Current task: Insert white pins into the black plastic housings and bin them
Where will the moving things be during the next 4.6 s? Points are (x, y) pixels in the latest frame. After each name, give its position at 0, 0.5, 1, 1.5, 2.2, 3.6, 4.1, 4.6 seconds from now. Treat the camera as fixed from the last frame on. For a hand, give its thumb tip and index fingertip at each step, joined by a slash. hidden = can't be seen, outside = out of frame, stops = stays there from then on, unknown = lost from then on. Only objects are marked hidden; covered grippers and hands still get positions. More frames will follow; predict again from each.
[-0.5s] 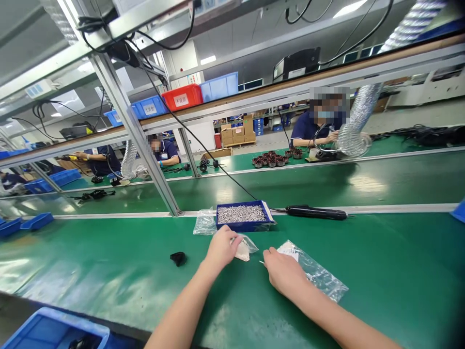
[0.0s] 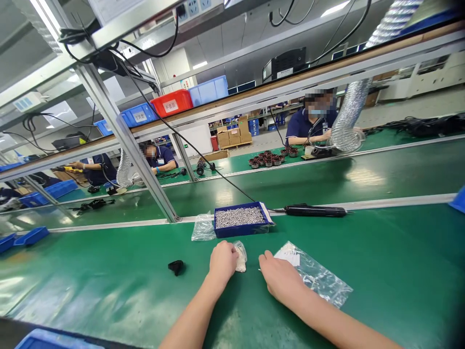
black plastic housing: (176, 267) (176, 267) (176, 267) (176, 267) (176, 267) hidden (227, 246) (236, 256)
white pin: (259, 269) (250, 251) (248, 248) (246, 250) (245, 253) hidden (248, 245) (244, 253)
left hand: (234, 254)/(236, 258) (241, 249)/(238, 248) (244, 253)/(245, 251) stops
right hand: (278, 277)/(266, 270) (253, 253)/(248, 243) (251, 247)/(251, 247) (251, 250)/(251, 254) (250, 255)/(251, 261) unknown

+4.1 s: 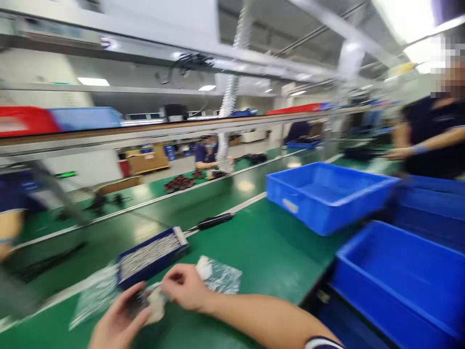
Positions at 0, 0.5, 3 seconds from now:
black plastic housing: (136, 302) (146, 307) hidden
white pin: (155, 286) (151, 301) hidden
small clear plastic bag: (94, 294) (94, 294) outside
left hand: (154, 310)/(146, 290) (160, 318)/(144, 289) outside
right hand: (153, 292)/(160, 290) (158, 299)/(159, 306) outside

